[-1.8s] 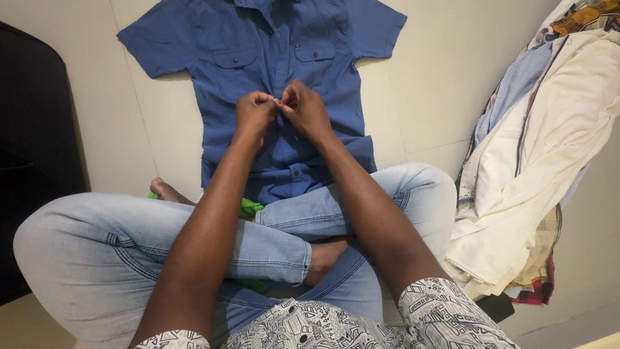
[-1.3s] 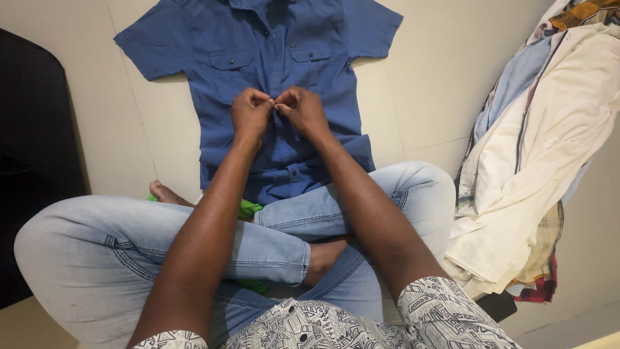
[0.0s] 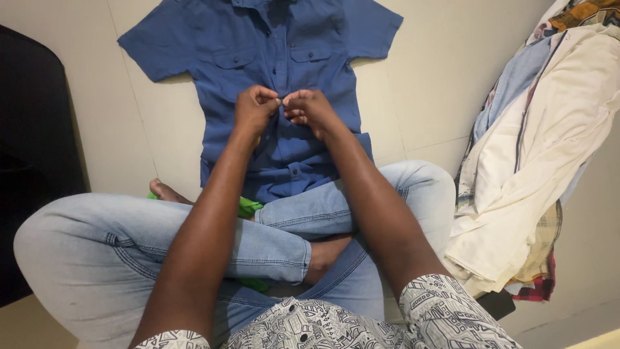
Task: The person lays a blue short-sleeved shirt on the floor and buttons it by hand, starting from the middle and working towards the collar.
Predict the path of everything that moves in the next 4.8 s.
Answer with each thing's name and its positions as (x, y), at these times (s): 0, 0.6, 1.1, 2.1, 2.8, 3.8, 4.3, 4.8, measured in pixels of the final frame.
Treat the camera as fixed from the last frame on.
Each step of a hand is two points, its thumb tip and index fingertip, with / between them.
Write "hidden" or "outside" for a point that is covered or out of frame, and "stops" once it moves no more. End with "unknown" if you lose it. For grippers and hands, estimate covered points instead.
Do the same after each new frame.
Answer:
blue short-sleeved shirt: (276, 84) (278, 85) (278, 85) (277, 83) (276, 83) (276, 88) (274, 100) (278, 106)
left hand: (278, 101)/(275, 97) (279, 103)/(277, 97) (280, 100)/(278, 94) (276, 96)/(272, 93) (277, 99)/(276, 95) (291, 125)/(262, 90) (284, 114)/(260, 85) (272, 95)/(268, 85)
right hand: (286, 101)/(287, 101) (285, 102)/(285, 104) (287, 100)/(286, 102) (282, 101)/(284, 95) (287, 100)/(286, 99) (296, 117)/(313, 69) (291, 101)/(299, 76) (287, 99)/(294, 83)

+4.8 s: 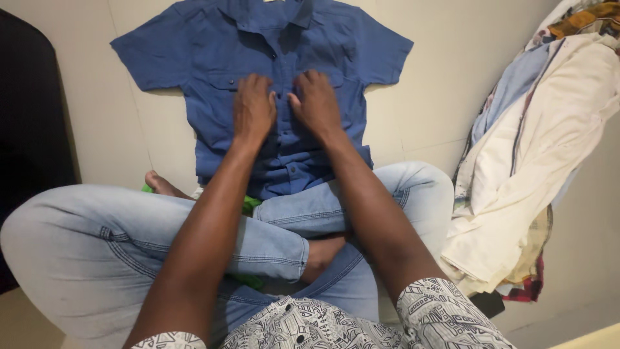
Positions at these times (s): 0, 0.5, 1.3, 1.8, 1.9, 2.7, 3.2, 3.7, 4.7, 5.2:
right hand: (289, 99)/(297, 84) (294, 94)/(295, 79) (283, 93)/(281, 90) (285, 91)/(284, 91) (285, 91)/(283, 91) (286, 90)/(285, 90) (286, 90)/(284, 90) (286, 88)/(285, 90) (288, 91)/(293, 74) (289, 90)/(294, 77)

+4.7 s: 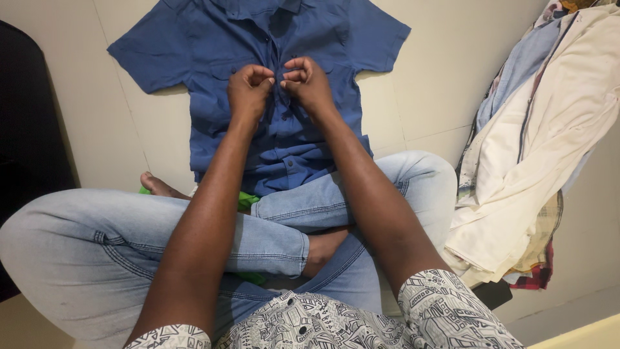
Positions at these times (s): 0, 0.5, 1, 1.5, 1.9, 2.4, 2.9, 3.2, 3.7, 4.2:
right hand: (283, 84)/(288, 65) (284, 83)/(289, 69) (283, 84)/(289, 70) (282, 83)/(287, 72) (283, 80)/(289, 72) (281, 81)/(289, 71) (278, 87)/(283, 77) (277, 88)/(281, 80) (281, 83)/(286, 76) (282, 82)/(289, 76)

